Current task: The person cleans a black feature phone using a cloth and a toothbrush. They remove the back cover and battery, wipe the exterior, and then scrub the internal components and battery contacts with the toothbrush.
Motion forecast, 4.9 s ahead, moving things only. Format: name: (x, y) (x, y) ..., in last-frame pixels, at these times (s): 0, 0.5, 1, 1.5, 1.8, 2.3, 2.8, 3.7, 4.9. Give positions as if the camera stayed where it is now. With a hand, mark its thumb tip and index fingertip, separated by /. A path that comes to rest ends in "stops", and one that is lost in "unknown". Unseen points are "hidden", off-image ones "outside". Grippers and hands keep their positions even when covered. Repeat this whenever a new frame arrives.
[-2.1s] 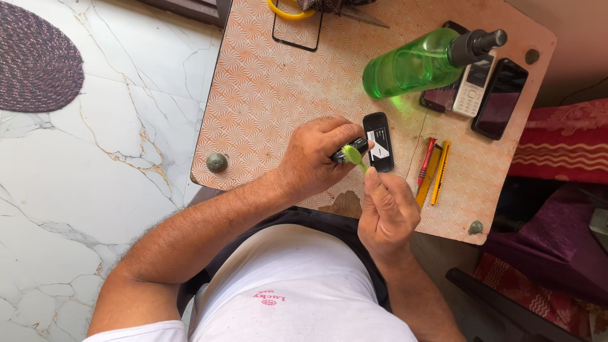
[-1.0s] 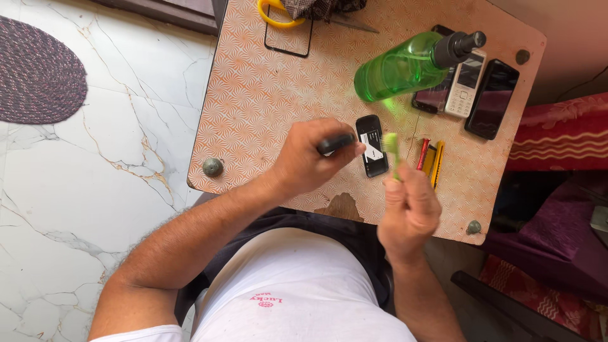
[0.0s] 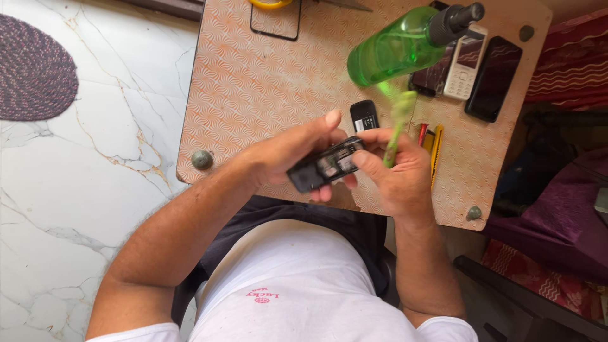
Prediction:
black feature phone: (327, 164) (350, 132) (350, 133) (347, 132) (346, 132) (346, 133) stops
green toothbrush: (394, 141) (421, 152) (419, 156) (416, 158) (415, 158) (412, 159) (412, 160) (411, 159) (410, 164)
left hand: (329, 115)/(352, 158) (310, 114)/(318, 98) (307, 115)/(320, 99) (310, 120)/(321, 97) stops
right hand: (359, 154)/(361, 134) (378, 168)/(392, 137) (377, 169)/(390, 140) (373, 173)/(386, 142) (371, 173)/(385, 141) (370, 173)/(383, 143) (368, 173)/(382, 143) (367, 174)/(381, 143) (361, 179)/(380, 150)

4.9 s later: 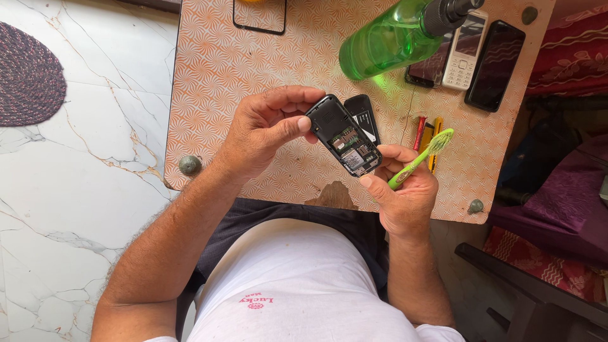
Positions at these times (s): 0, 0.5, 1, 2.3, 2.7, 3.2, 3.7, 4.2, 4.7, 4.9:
black feature phone: (344, 136) (344, 137) (345, 136) (341, 134) (341, 138) (341, 166) (333, 167) (332, 167) (325, 158) (321, 165)
green toothbrush: (414, 164) (418, 167) (422, 166) (420, 164) (421, 163) (433, 156) (427, 138) (428, 143) (401, 156) (389, 168)
left hand: (307, 124)/(319, 98) (308, 120)/(319, 97) (310, 118)/(320, 95) (312, 127)/(318, 90) (313, 133)/(312, 101) (321, 166)/(318, 147) (321, 165)/(347, 148) (327, 170)/(348, 151) (342, 177)/(350, 162) (339, 174)/(337, 155)
right hand: (364, 179)/(383, 149) (365, 181)/(383, 150) (370, 179)/(386, 149) (368, 177)/(385, 144) (370, 174)/(388, 142) (377, 167)/(395, 140) (373, 148)/(390, 125) (375, 155)/(391, 130) (367, 165)/(372, 141) (386, 183)/(395, 152)

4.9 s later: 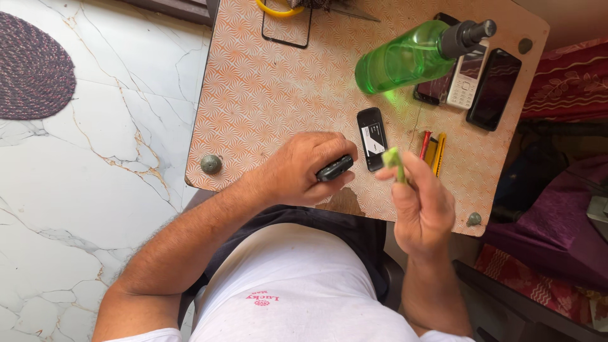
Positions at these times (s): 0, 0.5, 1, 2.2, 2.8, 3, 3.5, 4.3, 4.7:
black feature phone: (334, 168) (334, 158) stops
green toothbrush: (400, 173) (367, 183) (380, 181) (369, 174) (369, 176) (370, 175) (364, 174) (367, 178) (362, 180)
left hand: (350, 177)/(350, 160) (346, 163)/(344, 141) (345, 158)/(343, 140) stops
right hand: (397, 187)/(406, 159) (374, 191)/(368, 177) (373, 187)/(374, 174) (365, 186)/(368, 171) (364, 185)/(368, 171) (364, 184)/(368, 171) (361, 184)/(365, 169) stops

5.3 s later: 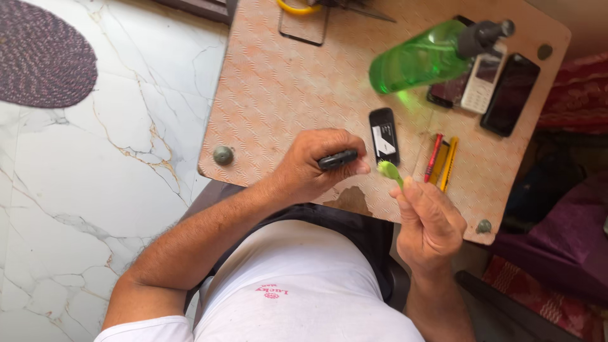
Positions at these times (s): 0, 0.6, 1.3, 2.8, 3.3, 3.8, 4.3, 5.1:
black feature phone: (337, 160) (342, 163) (348, 161) (347, 155) (347, 153) (350, 158) (353, 148) (378, 89)
green toothbrush: (404, 186) (366, 181) (373, 180) (374, 179) (372, 178) (373, 181) (380, 172) (485, 57)
green spray bottle: (427, 59) (427, 59) (427, 59) (427, 59) (427, 59) (427, 59) (427, 59) (450, 44)
left hand: (368, 173)/(359, 157) (364, 172)/(359, 156) (365, 165)/(361, 151) (370, 156)/(363, 146) (370, 154)/(362, 145) (371, 155)/(361, 145) (372, 145)/(367, 133) (399, 94)/(394, 78)
right hand: (398, 194)/(406, 182) (371, 193)/(367, 179) (375, 191)/(376, 180) (378, 189)/(382, 174) (377, 190)/(377, 176) (378, 189)/(378, 176) (384, 184)/(385, 170) (425, 65)/(477, 40)

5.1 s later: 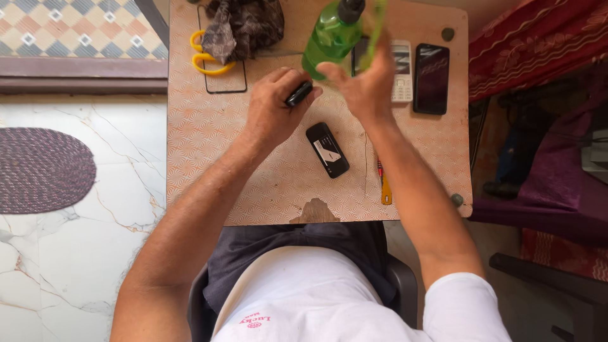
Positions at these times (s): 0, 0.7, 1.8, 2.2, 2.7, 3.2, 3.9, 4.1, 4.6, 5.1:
black feature phone: (298, 94) (312, 102) (299, 123) (297, 134) (306, 136) (311, 138) (310, 141) stops
green toothbrush: (374, 36) (376, 99) (358, 128) (350, 120) (347, 118) (352, 126) (341, 131) (343, 131) (348, 133) (350, 130)
green spray bottle: (333, 38) (335, 22) stops
left hand: (318, 92)/(307, 80) (318, 111)/(332, 99) (312, 126)/(322, 96) (308, 131)/(322, 95) (317, 135)/(327, 100) (328, 137)/(332, 106) (329, 146)/(333, 111) stops
right hand: (329, 61)/(362, 25) (345, 122)/(346, 101) (351, 138)/(357, 110) (355, 128)/(346, 111) (351, 127)/(339, 109) (353, 130)/(343, 117) (346, 136)/(338, 125) (349, 134)/(340, 123) stops

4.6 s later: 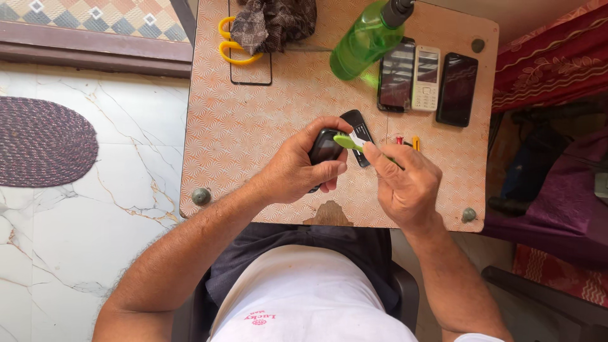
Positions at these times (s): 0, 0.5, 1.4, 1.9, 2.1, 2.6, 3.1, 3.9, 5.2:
green toothbrush: (369, 152) (371, 150) (353, 153) (366, 156) (362, 153) (360, 155) (366, 150) (365, 153) (358, 150)

